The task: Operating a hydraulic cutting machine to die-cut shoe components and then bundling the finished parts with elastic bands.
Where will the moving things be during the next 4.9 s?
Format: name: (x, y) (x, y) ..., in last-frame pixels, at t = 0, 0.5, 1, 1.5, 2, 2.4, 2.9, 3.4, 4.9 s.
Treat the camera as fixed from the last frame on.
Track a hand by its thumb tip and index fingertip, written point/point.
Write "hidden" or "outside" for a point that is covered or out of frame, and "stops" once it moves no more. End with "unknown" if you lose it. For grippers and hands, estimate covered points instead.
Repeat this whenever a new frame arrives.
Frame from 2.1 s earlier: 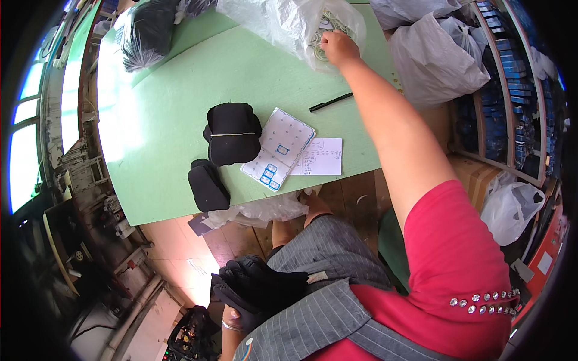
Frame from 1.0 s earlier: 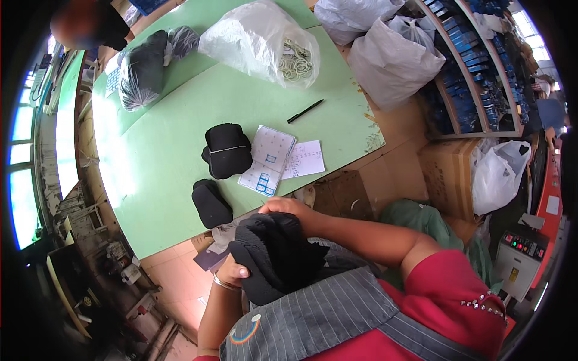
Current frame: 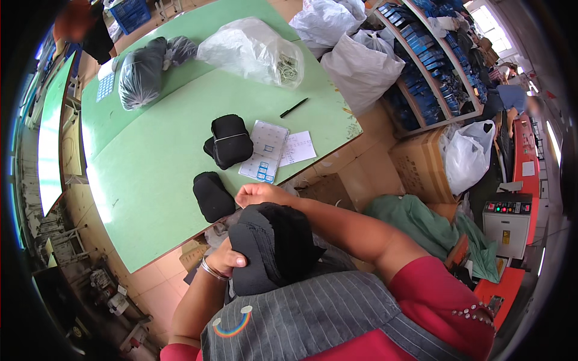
large stack of black fabric pieces: (273, 247) (289, 247) (333, 235) (337, 240) (323, 233) (327, 232) (337, 225) (330, 222) (171, 213)
white elastic band: hidden (327, 209) (314, 270) (333, 258) (318, 245) (323, 232) (340, 226) (326, 224) (165, 211)
small stack of black fabric pieces: (213, 196) (213, 196) (213, 196) (213, 196) (213, 196) (213, 196) (213, 196) (213, 196) (227, 198)
left hand: (242, 261)/(263, 224) (282, 250)/(282, 221) (329, 242)/(312, 222) (325, 270)/(309, 237) (309, 253)/(289, 239) (319, 248)/(300, 233) (325, 224)/(317, 231) (338, 232)/(327, 190) (227, 205)/(203, 206)
right hand: (236, 199)/(239, 203) (343, 198)/(325, 210) (336, 303)/(320, 285) (347, 220)/(342, 218) (344, 195)/(329, 199) (334, 223)/(331, 190) (340, 203)/(347, 187) (334, 198)/(336, 178) (306, 241)/(305, 226)

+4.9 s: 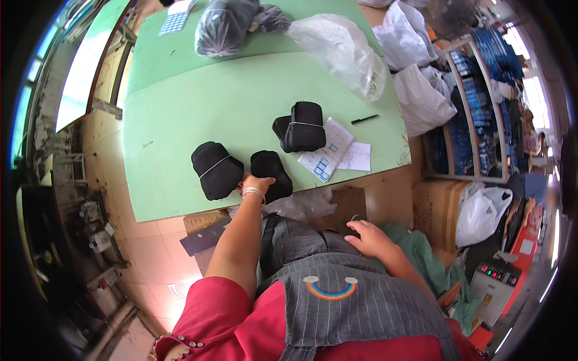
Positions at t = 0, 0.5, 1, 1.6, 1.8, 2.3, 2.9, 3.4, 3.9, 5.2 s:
small stack of black fabric pieces: (272, 174) (273, 188) (273, 230) (270, 231) (277, 221) (278, 208) (284, 222) (313, 244) (329, 224) (272, 165)
banded bundle of black pieces: (306, 125) (304, 130) (302, 131) (248, 139) stops
thin banded bundle of black pieces: (281, 129) (281, 129) (281, 129) (294, 138) (297, 135) (289, 121) (298, 212) (332, 229) (347, 222) (283, 163)
left hand: (272, 181)/(243, 174) (276, 197)/(272, 184) (277, 241)/(273, 226) (270, 237)/(267, 222) (276, 231)/(276, 216) (275, 219)/(279, 198) (286, 239)/(287, 218) (324, 260)/(326, 221) (343, 233)/(339, 213) (287, 167)/(279, 157)
right hand: (348, 238)/(349, 225) (309, 134)/(315, 116) (298, 132)/(321, 115) (293, 137)/(321, 131) (295, 135)/(317, 136) (287, 124)/(304, 111) (312, 224)/(309, 206) (356, 215)/(353, 217) (356, 282)/(355, 262) (362, 293)/(356, 284)

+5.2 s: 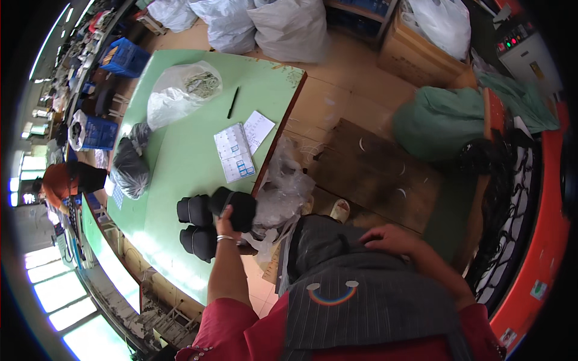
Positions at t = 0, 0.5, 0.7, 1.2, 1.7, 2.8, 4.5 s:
layered black fabric sheet: (535, 212) (535, 212) (535, 212) (535, 212) (488, 313) (474, 316) (494, 252)
left hand: (231, 207)/(228, 203) (231, 162)/(217, 152) (266, 121)/(254, 107) (504, 216)/(508, 209) (502, 248)/(507, 242) (496, 239)/(495, 233) (532, 136)/(534, 130)
right hand: (365, 249)/(359, 242) (434, 347)/(414, 348) unknown

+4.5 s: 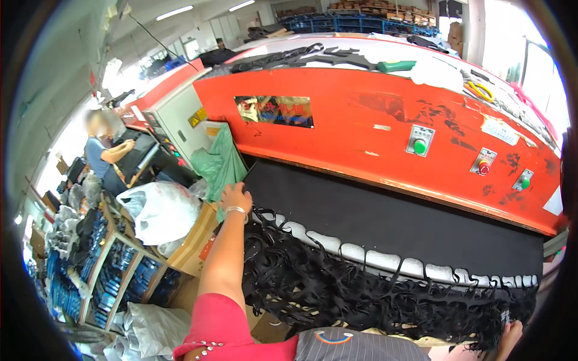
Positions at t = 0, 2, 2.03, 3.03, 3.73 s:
layered black fabric sheet: (388, 230) (344, 205) stops
metal cutting die: (506, 316) (442, 58) (442, 56) (364, 146) (244, 171)
left hand: (247, 194)/(240, 185) (444, 80)/(427, 67) (445, 79)/(429, 66) (313, 170)/(313, 165) (240, 192)/(240, 184)
right hand: (510, 324)/(513, 326) (446, 57)/(453, 57) (447, 54)/(455, 54) (438, 167)/(447, 158) (256, 195)/(262, 177)

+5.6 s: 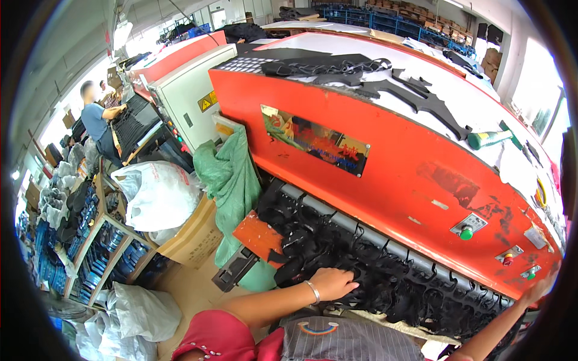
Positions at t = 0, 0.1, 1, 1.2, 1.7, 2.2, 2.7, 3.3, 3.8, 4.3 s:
metal cutting die: hidden hidden (277, 198) (278, 203) (273, 200) (275, 196) (294, 205) (332, 232) (307, 213) (313, 212)
black cut fabric piece: hidden hidden hidden hidden hidden hidden (284, 208) (286, 203) (240, 208) (296, 281)
sliding press table with white cutting board: (371, 239) (373, 238) (321, 268) stops
left hand: (360, 283)/(350, 282) (357, 290)/(344, 289) (251, 228)/(248, 214) (255, 232)/(251, 217) (253, 230)/(250, 216) (250, 227)/(244, 218) (282, 204)/(271, 194) (283, 204)/(269, 194) (237, 215)/(240, 208) (290, 281)/(285, 264)

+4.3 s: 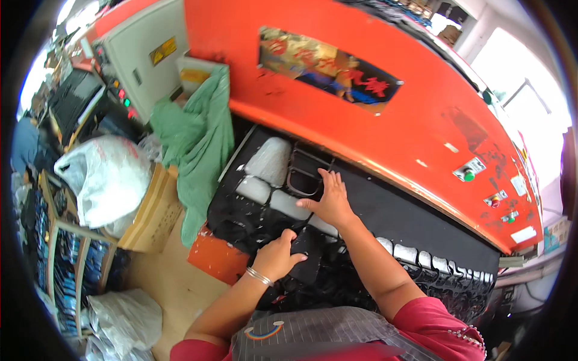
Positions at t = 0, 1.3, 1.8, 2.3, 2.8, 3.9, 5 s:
metal cutting die: (309, 171) hidden (338, 161) (297, 176) (294, 170) (382, 193) (330, 189)
black cut fabric piece: hidden hidden hidden hidden hidden (297, 190) (293, 252)
sliding press table with white cutting board: (383, 246) (393, 201) (365, 208) (363, 243) stops
left hand: (302, 257)/(289, 238) (372, 248)/(357, 250) (370, 272)/(354, 274) (274, 209)/(273, 198) (270, 195)/(271, 188) (287, 198)/(288, 185) (299, 208)/(303, 198)
right hand: (300, 204)/(323, 171) (528, 197)/(532, 191) (356, 187)/(354, 159) (282, 211)/(292, 179) (287, 201)/(292, 180) (382, 222)/(391, 197) (323, 215)/(342, 199)

